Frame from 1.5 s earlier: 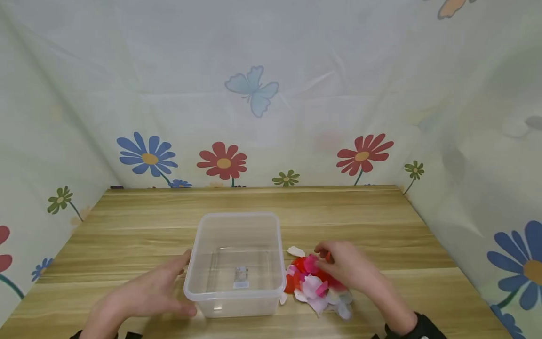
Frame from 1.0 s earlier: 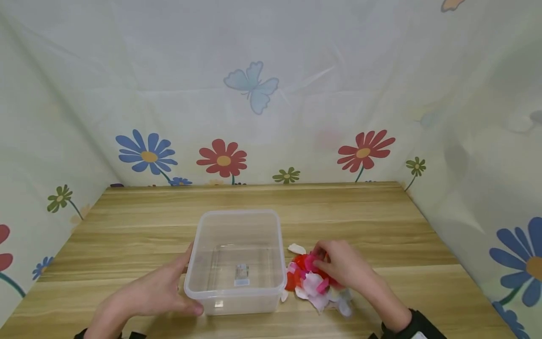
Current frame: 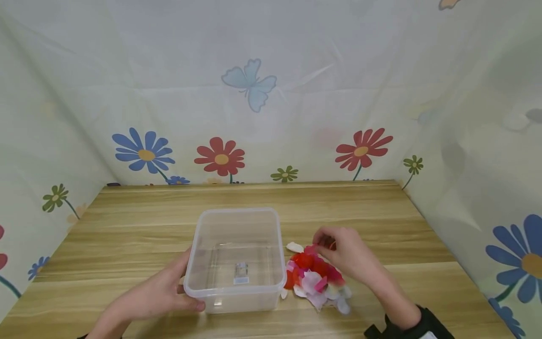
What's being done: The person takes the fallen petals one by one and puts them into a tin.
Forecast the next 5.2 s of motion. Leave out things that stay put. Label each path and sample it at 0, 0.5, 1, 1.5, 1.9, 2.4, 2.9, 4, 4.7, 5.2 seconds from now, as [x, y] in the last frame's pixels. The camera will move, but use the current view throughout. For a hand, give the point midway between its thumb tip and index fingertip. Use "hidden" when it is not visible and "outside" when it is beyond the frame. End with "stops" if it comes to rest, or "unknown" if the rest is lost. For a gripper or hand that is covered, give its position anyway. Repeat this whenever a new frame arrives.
bright pink petal: [311, 250] [304, 240] [291, 241] [272, 248] [266, 276] stops
bright pink petal: [321, 284] [321, 284] [321, 284] [321, 284] [321, 284] [321, 284] [321, 284] [321, 284] [317, 264] [319, 258]
right hand: [316, 247] [311, 239] [298, 238] [279, 244] [277, 245] [297, 244] [322, 273] [326, 276] [323, 261] [322, 254]

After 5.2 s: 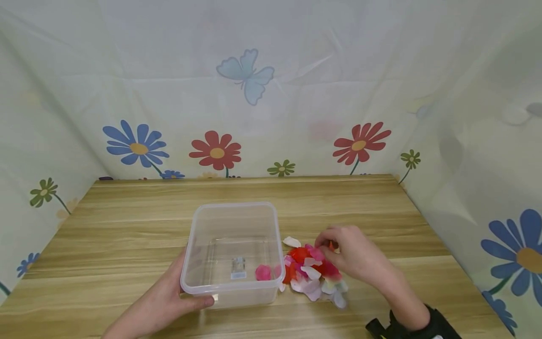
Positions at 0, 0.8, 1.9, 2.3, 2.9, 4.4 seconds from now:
bright pink petal: [317, 254] [313, 255] [269, 252] [264, 268] [257, 275] [257, 275]
right hand: [320, 250] [316, 249] [277, 245] [275, 247] [295, 242] [318, 275]

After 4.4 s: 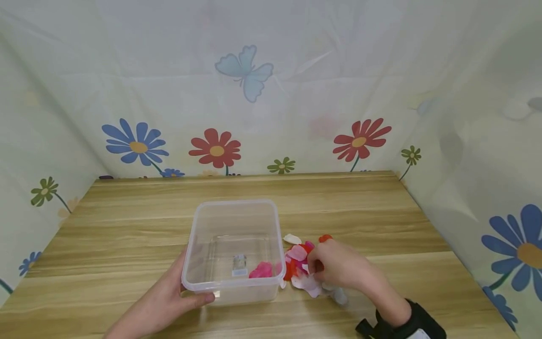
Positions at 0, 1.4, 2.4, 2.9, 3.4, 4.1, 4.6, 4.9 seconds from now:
pale lilac-pink petal: [312, 276] [291, 238] [277, 268] stops
white petal: hidden hidden hidden hidden hidden [318, 269] [313, 257] [303, 238]
right hand: [318, 272] [300, 240] [282, 243] [301, 247] [315, 260] [319, 260] [311, 249] [305, 235]

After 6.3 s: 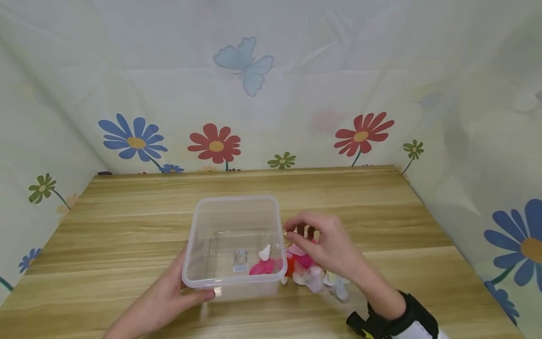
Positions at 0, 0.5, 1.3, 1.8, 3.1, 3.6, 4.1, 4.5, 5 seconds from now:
light pink petal: [296, 250] [296, 250] [298, 249] [297, 240] [269, 242] [257, 237] stops
right hand: [290, 233] [303, 238] [302, 244] [302, 238] [277, 244] [294, 227] [302, 246] [302, 249] [303, 252]

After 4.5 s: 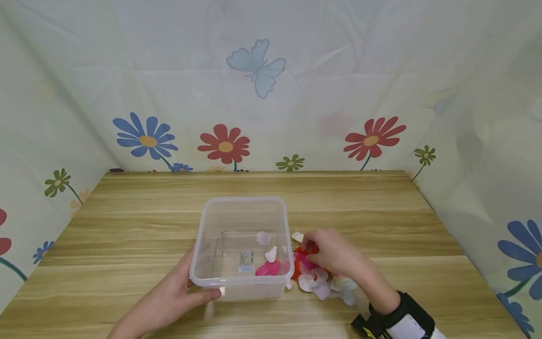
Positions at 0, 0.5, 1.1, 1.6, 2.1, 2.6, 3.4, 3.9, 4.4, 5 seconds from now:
magenta petal: [308, 261] [308, 263] [308, 253] [311, 246] [311, 238] [295, 232] [272, 268] stops
right hand: [308, 252] [310, 255] [311, 246] [315, 241] [312, 237] [301, 229] [296, 233] [324, 226] [333, 236] [336, 239]

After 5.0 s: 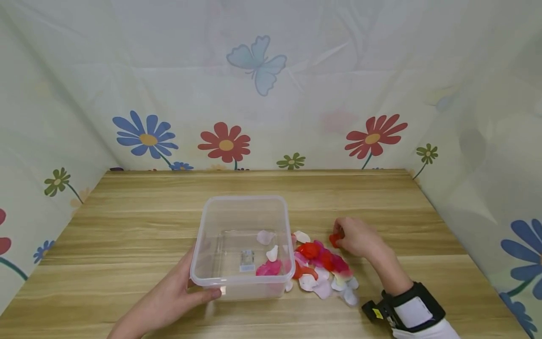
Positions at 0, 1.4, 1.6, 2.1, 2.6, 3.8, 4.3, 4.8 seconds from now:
red-orange petal: [335, 240] [281, 243] [278, 246] [250, 265] stops
red petal: [325, 258] [325, 258] [325, 258] [325, 258] [325, 258] [315, 237] [305, 228] [288, 236]
right hand: [338, 238] [290, 241] [285, 244] [301, 229] [314, 237] [318, 236] [308, 230] [293, 238]

